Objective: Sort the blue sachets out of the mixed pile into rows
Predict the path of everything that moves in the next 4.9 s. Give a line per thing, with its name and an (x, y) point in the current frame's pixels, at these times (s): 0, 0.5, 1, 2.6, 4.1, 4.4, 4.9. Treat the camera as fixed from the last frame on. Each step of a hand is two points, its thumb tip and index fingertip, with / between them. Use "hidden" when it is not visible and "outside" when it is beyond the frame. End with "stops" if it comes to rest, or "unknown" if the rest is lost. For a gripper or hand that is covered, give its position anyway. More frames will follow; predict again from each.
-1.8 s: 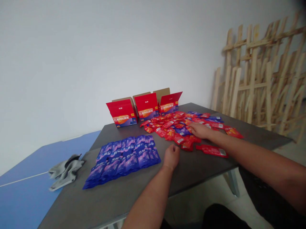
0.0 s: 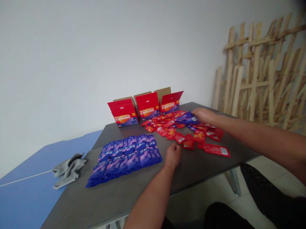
blue sachet: (186, 119) (169, 137) (164, 139) (169, 134) (101, 172) stops
blue sachet: (188, 118) (171, 137) (168, 139) (171, 133) (164, 136) (162, 136) (157, 137)
blue sachet: (190, 118) (172, 137) (171, 139) (172, 133) (167, 136) stops
left hand: (178, 147)/(178, 151) (165, 137)/(176, 136) (170, 141)/(172, 139) (169, 142)/(166, 136) (116, 151)/(109, 156) (149, 142)/(146, 145) (153, 137)/(153, 138)
right hand: (194, 117)/(191, 116) (179, 139)/(173, 137) (177, 144)/(172, 139) (171, 133)/(172, 132) (167, 135)/(168, 130) stops

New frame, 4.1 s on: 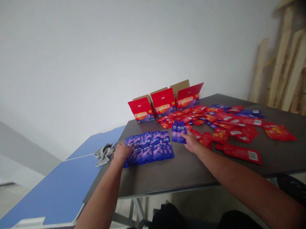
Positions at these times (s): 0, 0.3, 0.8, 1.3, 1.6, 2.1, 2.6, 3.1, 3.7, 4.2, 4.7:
blue sachet: (176, 132) (174, 133) (169, 133) (137, 155) (138, 156) (139, 156) (139, 156) hidden hidden hidden hidden
blue sachet: (181, 132) (180, 133) (180, 133) (180, 134) (180, 134) (179, 135) (177, 132) (145, 139) (140, 152) (140, 154) (147, 153)
left hand: (134, 144)/(129, 147) (161, 138)/(159, 140) (166, 133)/(165, 135) (147, 148)/(145, 150) (148, 150)/(145, 151) (152, 142)/(152, 144) (183, 141)/(176, 135) (149, 143)/(142, 141) (145, 151)/(140, 148) (146, 141)/(144, 143) (186, 137)/(191, 140)
right hand: (180, 132)/(182, 127) (179, 134)/(180, 128) (179, 133)/(180, 128) (178, 134)/(180, 129) (178, 134)/(179, 129) (178, 134)/(179, 128) (178, 135)/(176, 132) (177, 136)/(174, 136) (176, 139)/(174, 138) (177, 139)/(175, 137) (182, 131)/(179, 132)

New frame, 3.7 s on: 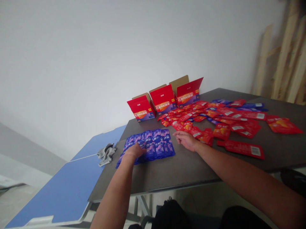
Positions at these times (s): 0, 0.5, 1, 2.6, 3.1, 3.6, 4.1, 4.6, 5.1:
blue sachet: (141, 151) (141, 153) (148, 152) hidden hidden hidden hidden hidden hidden
blue sachet: hidden hidden hidden (208, 116) (195, 114) (182, 131) (187, 132) stops
blue sachet: hidden hidden hidden hidden hidden hidden hidden (213, 104) (203, 109)
left hand: (146, 150)/(141, 147) (146, 140)/(144, 142) (187, 135)/(191, 137) (193, 138)/(194, 143) (191, 135)/(194, 139) (185, 131)/(188, 131) (188, 132)/(192, 133) (188, 132)/(192, 133) (188, 131)/(189, 130)
right hand: (177, 137)/(175, 135) (177, 137)/(175, 135) (182, 129)/(179, 130) (212, 122)/(212, 119) (199, 112)/(198, 112) (201, 121)/(201, 122) (206, 116)/(206, 115) (209, 111)/(209, 111) (207, 98)/(205, 101)

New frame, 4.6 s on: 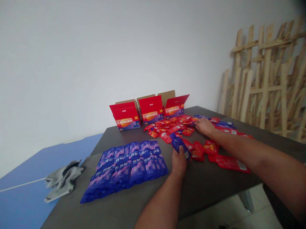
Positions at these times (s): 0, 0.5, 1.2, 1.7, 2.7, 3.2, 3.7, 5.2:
blue sachet: (180, 146) (178, 145) (177, 145) (177, 145) (121, 150) (115, 174) (118, 173) (116, 178)
blue sachet: (199, 119) (194, 123) (178, 138) (185, 137) (182, 142) (181, 144) (180, 144) (167, 142)
left hand: (182, 145)/(184, 147) (181, 145)/(181, 143) (186, 147)/(182, 143) (179, 146)/(177, 143) (126, 152)/(116, 149) (124, 163)/(111, 161) (127, 155)/(120, 157) (168, 148)/(159, 138)
right hand: (196, 125)/(195, 125) (197, 113)/(195, 115) (176, 137)/(177, 138) (184, 134)/(180, 138) (178, 138)/(179, 141) (177, 139)/(178, 142) (175, 140)/(176, 142) (175, 139)/(170, 146)

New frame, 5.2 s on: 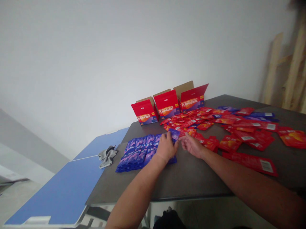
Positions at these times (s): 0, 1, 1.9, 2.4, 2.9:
blue sachet: (174, 135) (141, 151) (149, 157) stops
left hand: (176, 141)/(169, 131) (146, 141)/(140, 140) (197, 147)/(197, 154) (199, 148)/(201, 155) (201, 149)/(204, 156)
right hand: (185, 133)/(180, 139) (183, 136)/(179, 142) (191, 130)/(192, 135) (197, 129)/(195, 126) (195, 126)/(193, 126)

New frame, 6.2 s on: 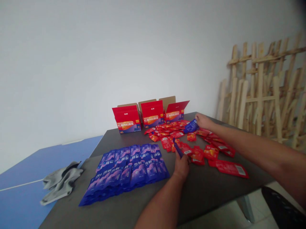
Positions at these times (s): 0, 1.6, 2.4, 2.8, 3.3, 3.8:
blue sachet: (178, 149) (174, 148) (179, 147) (131, 168) (127, 174) (128, 174)
blue sachet: (191, 127) hidden (182, 142) (180, 145) stops
left hand: (187, 156)/(184, 151) (184, 156)/(182, 149) (190, 152)/(177, 143) (141, 156)/(127, 154) (138, 164)/(123, 163) (141, 158)/(125, 160)

